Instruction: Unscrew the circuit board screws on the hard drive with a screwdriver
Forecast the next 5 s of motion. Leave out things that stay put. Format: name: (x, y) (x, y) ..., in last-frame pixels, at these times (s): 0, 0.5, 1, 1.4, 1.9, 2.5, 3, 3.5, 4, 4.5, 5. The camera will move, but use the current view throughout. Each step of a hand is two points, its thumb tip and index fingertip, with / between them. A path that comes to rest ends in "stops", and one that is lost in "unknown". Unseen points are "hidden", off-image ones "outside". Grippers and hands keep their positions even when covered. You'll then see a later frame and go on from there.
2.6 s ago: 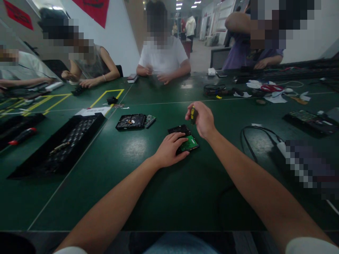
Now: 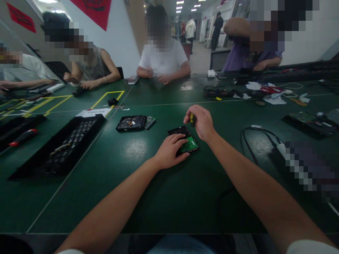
right hand: (190, 105)/(188, 114) (194, 101)/(191, 110) (193, 104)/(191, 113) (198, 99)/(190, 111) (192, 102)/(191, 110) (190, 104)/(195, 109) (195, 100)/(190, 112) (196, 100)/(190, 111) (194, 102)/(194, 109) (191, 103)/(191, 109) (196, 102)/(191, 112)

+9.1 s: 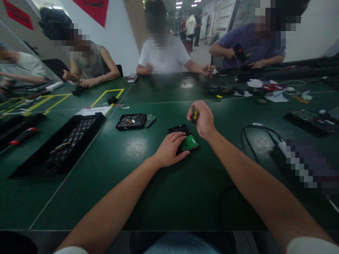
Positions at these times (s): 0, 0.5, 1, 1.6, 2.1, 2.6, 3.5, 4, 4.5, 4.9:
right hand: (196, 99)/(193, 107) (196, 98)/(191, 108) (197, 99)/(195, 106) (191, 101)/(194, 106) (196, 99)/(195, 107) (196, 98)/(190, 108) (191, 101)/(190, 108) (190, 102)/(192, 107) (200, 96)/(192, 107) (196, 98)/(191, 108)

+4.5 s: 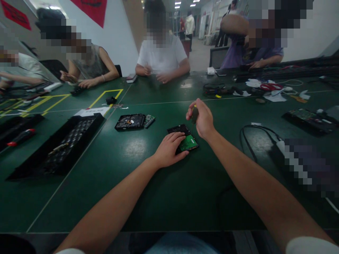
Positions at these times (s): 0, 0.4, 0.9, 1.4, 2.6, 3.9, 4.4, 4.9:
right hand: (199, 96)/(191, 106) (196, 97)/(190, 107) (194, 99)/(193, 107) (190, 100)/(189, 108) (200, 95)/(191, 108) (199, 96)/(191, 108) (196, 96)/(190, 108) (190, 100)/(192, 106)

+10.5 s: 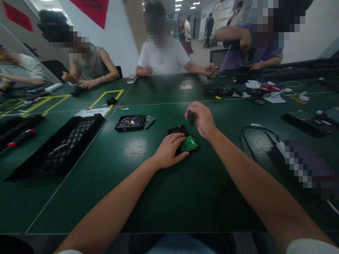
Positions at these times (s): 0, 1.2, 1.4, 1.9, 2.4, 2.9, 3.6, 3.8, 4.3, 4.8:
right hand: (191, 106)/(190, 110) (192, 103)/(190, 108) (196, 100)/(192, 105) (190, 104)/(192, 106) (194, 101)/(192, 111) (192, 100)/(190, 110) (196, 97)/(191, 107) stops

